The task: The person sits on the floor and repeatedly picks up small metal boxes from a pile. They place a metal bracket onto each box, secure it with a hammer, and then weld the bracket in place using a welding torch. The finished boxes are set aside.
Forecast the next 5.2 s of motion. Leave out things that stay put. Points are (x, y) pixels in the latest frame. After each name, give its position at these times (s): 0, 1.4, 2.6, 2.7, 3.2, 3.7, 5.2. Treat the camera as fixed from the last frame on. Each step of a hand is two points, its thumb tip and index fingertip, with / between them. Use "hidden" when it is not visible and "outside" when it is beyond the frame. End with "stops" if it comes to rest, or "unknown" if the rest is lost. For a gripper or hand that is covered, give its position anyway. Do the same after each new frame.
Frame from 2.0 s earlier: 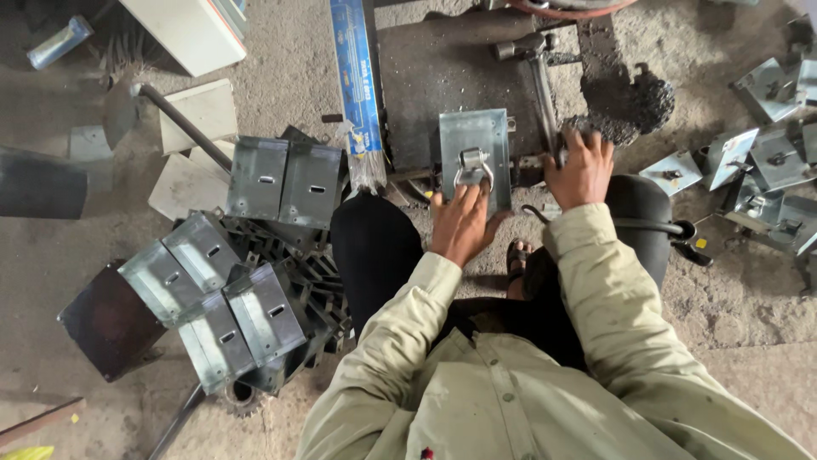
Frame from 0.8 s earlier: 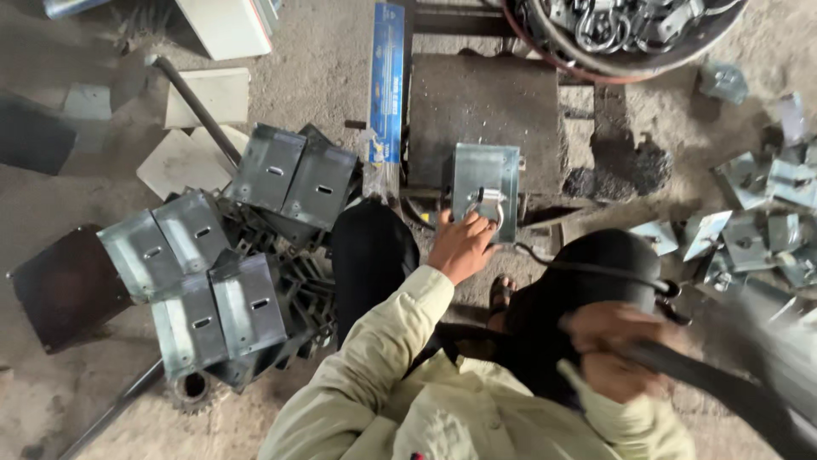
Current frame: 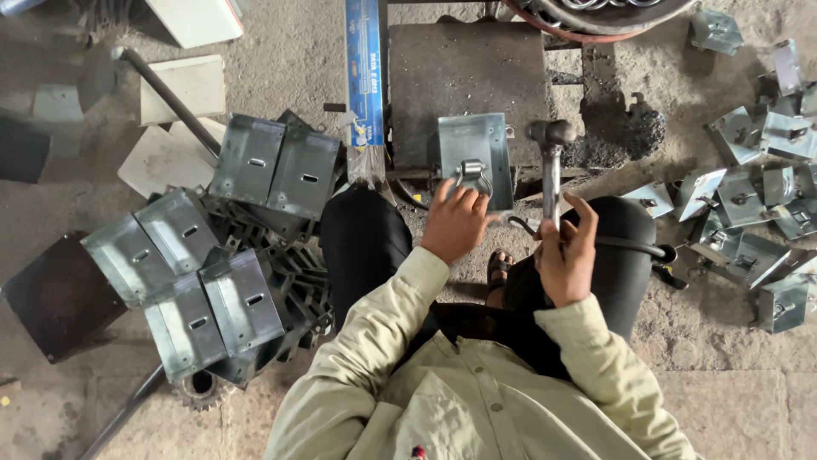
galvanized metal box with ring bracket: (475, 161) (486, 100) (467, 100) (465, 99) (469, 106) (479, 113) (479, 119)
metal-handled ball-peen hammer: (551, 183) (565, 121) (559, 131) stops
black welding electrode holder with cable: (668, 272) (668, 272) (652, 300) (661, 286) (675, 264) (669, 163) (646, 164)
left hand: (494, 211)/(484, 191) (481, 47)/(471, 69) (460, 83)/(458, 72) (461, 83)/(458, 71) (466, 104)/(473, 95) (479, 106)/(478, 91) (480, 108)/(479, 103)
right hand: (546, 224)/(565, 200) (554, 175)/(575, 159) (690, 275)/(653, 295) (688, 286)/(654, 290) (718, 273)/(671, 249) (637, 173)/(688, 162) (596, 177)/(667, 159)

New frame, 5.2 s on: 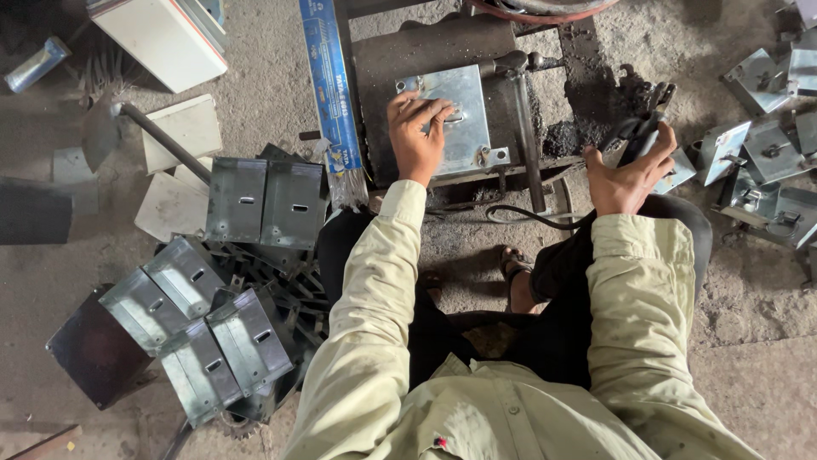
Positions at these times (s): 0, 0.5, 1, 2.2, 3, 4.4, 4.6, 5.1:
black welding electrode holder with cable: (642, 132) (645, 129) (638, 131) (504, 173) (493, 173) stops
right hand: (591, 153)/(666, 123) (593, 152)/(672, 120) (597, 152)/(673, 119) (480, 202)/(531, 160) (467, 205)/(514, 158) stops

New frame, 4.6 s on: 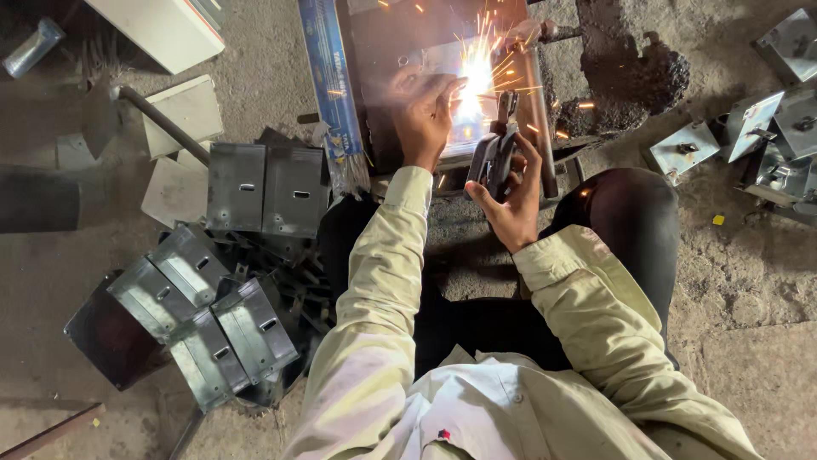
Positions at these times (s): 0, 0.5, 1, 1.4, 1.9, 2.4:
left hand: (451, 92)/(450, 83) (447, 84)/(451, 79) (434, 107)/(441, 86) (445, 90)/(452, 75) stops

